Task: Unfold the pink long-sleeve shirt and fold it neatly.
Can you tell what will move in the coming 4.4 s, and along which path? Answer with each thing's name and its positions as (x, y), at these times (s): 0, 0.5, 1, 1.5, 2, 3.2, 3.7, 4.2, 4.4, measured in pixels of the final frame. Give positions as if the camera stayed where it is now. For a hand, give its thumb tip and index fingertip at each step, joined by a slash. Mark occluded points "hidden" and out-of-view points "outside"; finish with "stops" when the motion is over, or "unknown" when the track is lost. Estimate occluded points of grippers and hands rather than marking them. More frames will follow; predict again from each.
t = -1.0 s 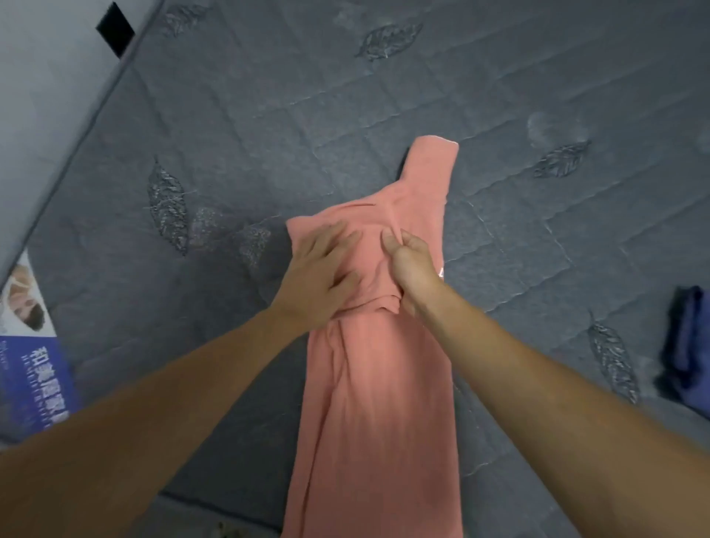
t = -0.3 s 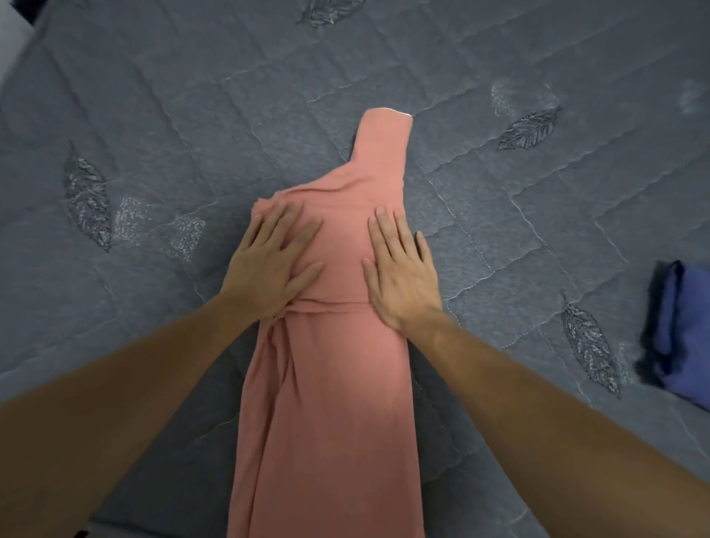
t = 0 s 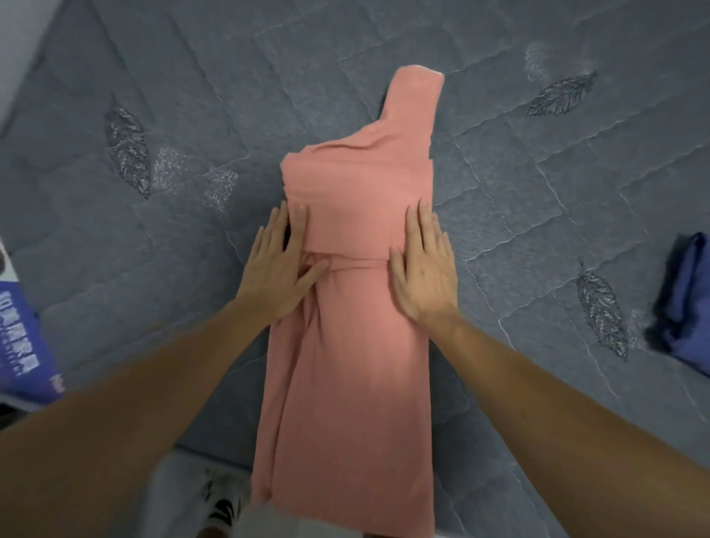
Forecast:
pink long-sleeve shirt: (353, 288) (361, 295) (355, 322) (357, 301) (362, 259) (364, 347) (367, 276) (370, 251) (365, 240)
left hand: (324, 260)/(299, 208) (305, 426)/(291, 390) (271, 519)/(279, 526) (275, 418)/(277, 417) (297, 282)/(267, 255) (281, 439)/(269, 433) (285, 228)/(292, 225) (354, 260)/(357, 216) (353, 256)/(349, 211)
right hand: (398, 250)/(415, 209) (384, 419)/(403, 399) (407, 518)/(411, 515) (426, 444)/(424, 442) (419, 287)/(443, 277) (441, 461)/(462, 443) (459, 244)/(460, 251) (380, 245)/(389, 208) (383, 243)/(397, 202)

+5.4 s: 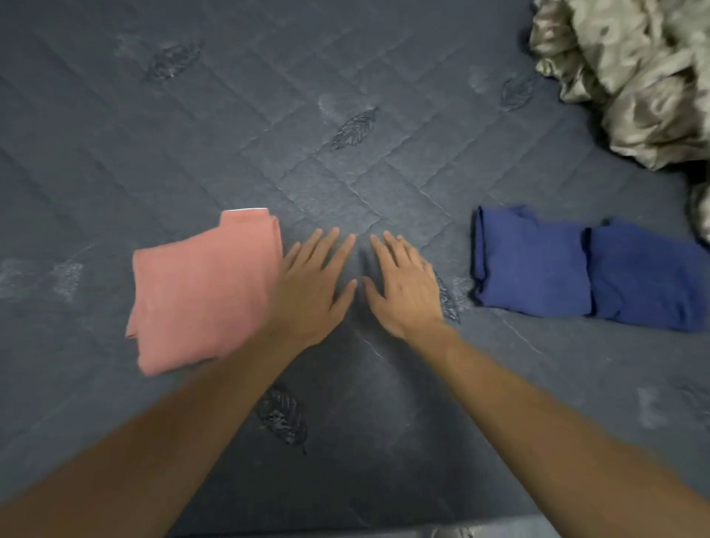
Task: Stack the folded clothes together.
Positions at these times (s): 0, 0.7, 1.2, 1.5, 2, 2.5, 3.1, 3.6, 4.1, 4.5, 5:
pink long-sleeve shirt: (205, 294) (205, 294) (205, 294) (205, 294) (205, 294) (205, 294) (205, 294) (205, 294) (205, 294) (244, 231) (61, 288)
folded dark blue garment: (647, 275) (647, 275) (638, 274) (651, 275) (620, 242) (528, 263) (531, 237) (277, 252) (212, 293) (208, 302) outside
folded blue-violet garment: (532, 264) (532, 264) (532, 264) (532, 264) (532, 264) (484, 222) (488, 187) (196, 196) (136, 262) (132, 261) outside
left hand: (352, 280)/(346, 238) (643, 267)/(619, 230) (634, 262)/(592, 237) (647, 260)/(634, 247) (616, 215)/(597, 195) (513, 247)/(467, 254) (510, 211)/(492, 218) (229, 231)/(225, 238) (161, 288)/(134, 293) (170, 297)/(161, 279) outside
right hand: (368, 280)/(379, 238) (642, 270)/(654, 238) (667, 268)/(686, 245) (678, 269)/(690, 244) (660, 226)/(673, 197) (565, 256)/(582, 250) (569, 218)/(570, 195) (304, 226)/(313, 200) (217, 289)/(268, 258) (210, 303)/(245, 269) outside/(32, 343)

